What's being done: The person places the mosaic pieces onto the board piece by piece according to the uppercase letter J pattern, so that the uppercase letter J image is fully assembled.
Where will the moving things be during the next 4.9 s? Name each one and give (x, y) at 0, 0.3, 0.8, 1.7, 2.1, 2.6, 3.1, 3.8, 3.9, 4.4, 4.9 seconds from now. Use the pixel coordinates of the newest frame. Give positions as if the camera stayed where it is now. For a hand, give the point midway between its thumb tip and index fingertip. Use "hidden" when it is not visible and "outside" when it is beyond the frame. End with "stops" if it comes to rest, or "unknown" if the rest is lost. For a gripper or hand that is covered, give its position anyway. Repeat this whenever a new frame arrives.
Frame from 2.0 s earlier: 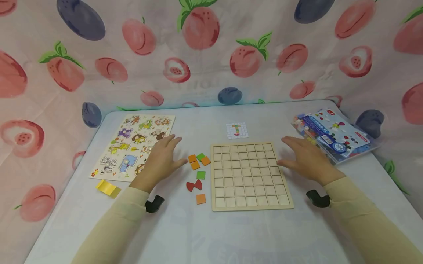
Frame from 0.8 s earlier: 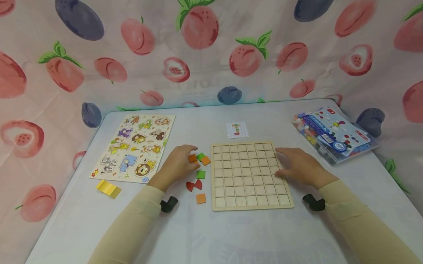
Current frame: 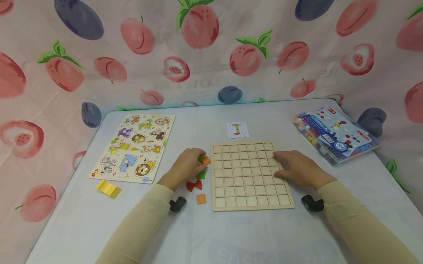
orange square mosaic tile: (206, 161) (206, 161) (206, 161) (206, 159) (209, 158) (213, 158) (217, 157) (222, 156) (224, 156) (227, 156) (230, 156)
left hand: (207, 161) (208, 162) (208, 161) (208, 158) (211, 157) (215, 156) (219, 155) (225, 154) (225, 154) (228, 153) (232, 153)

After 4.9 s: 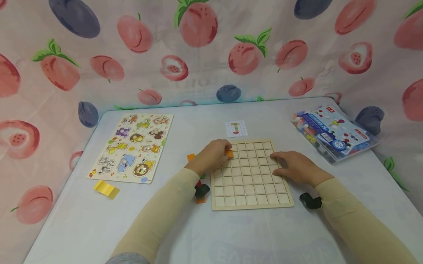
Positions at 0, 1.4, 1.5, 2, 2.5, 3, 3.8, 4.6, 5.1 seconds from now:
left hand: (231, 152) (236, 152) (236, 152) (236, 152) (234, 150) (223, 149) (208, 155) (203, 155) (202, 155)

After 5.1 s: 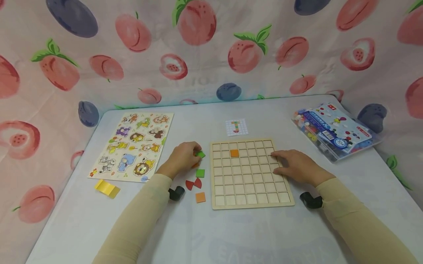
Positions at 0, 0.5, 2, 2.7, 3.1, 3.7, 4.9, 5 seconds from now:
green square mosaic tile: (201, 155) (202, 154) (213, 151) (222, 151) (227, 151) (231, 152) (238, 152) (238, 153)
left hand: (202, 154) (202, 154) (214, 150) (222, 150) (228, 150) (232, 150) (239, 150) (239, 150)

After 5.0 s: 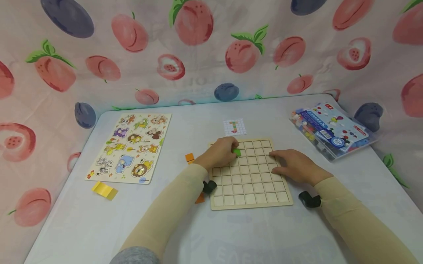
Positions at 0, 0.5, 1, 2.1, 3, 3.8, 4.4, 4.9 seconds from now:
left hand: (238, 150) (239, 149) (241, 150) (237, 146) (207, 151) (192, 156) stops

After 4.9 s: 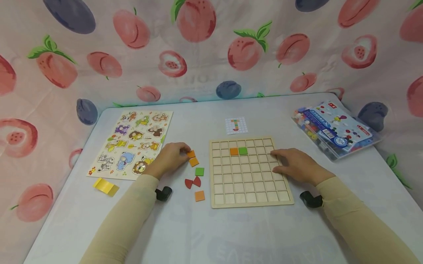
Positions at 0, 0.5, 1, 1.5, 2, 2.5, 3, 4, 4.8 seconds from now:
orange square mosaic tile: (191, 155) (191, 153) (197, 152) (203, 153) (209, 154) (214, 155) (220, 155) (232, 155) (241, 154)
left hand: (191, 154) (191, 153) (197, 153) (203, 153) (209, 153) (215, 155) (220, 155) (231, 154) (240, 153)

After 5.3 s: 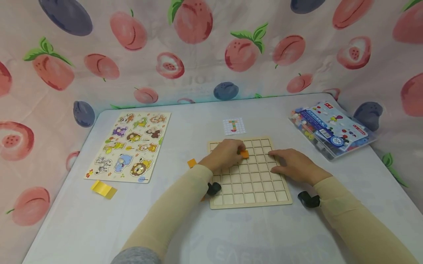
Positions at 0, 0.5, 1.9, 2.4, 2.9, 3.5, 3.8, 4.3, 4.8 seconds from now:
left hand: (244, 154) (248, 152) (250, 150) (250, 149) (242, 145) (230, 144) (223, 146) (215, 148) (206, 150)

